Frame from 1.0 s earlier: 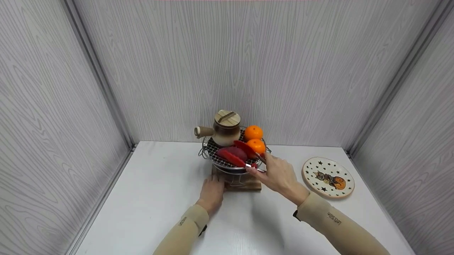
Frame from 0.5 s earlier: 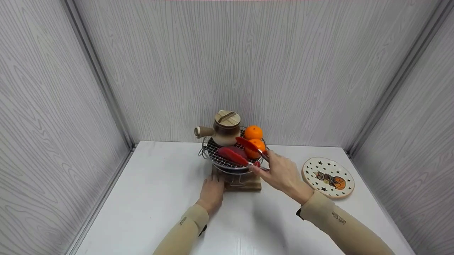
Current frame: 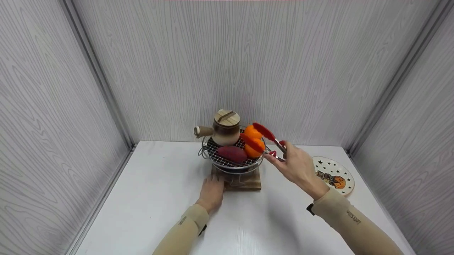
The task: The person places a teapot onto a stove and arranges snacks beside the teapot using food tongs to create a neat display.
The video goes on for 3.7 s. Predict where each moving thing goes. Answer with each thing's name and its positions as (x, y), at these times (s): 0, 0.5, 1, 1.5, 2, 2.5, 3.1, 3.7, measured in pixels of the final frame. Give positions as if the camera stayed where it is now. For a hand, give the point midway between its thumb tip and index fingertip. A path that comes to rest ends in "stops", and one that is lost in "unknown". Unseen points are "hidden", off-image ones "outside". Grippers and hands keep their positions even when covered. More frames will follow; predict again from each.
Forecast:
red-tipped metal tongs: (270, 145) (286, 147) (296, 147) (302, 150) (301, 158) (298, 170) (294, 177) (294, 183)
right hand: (269, 149) (282, 149) (291, 149) (301, 151) (299, 158) (296, 170) (293, 177) (292, 184)

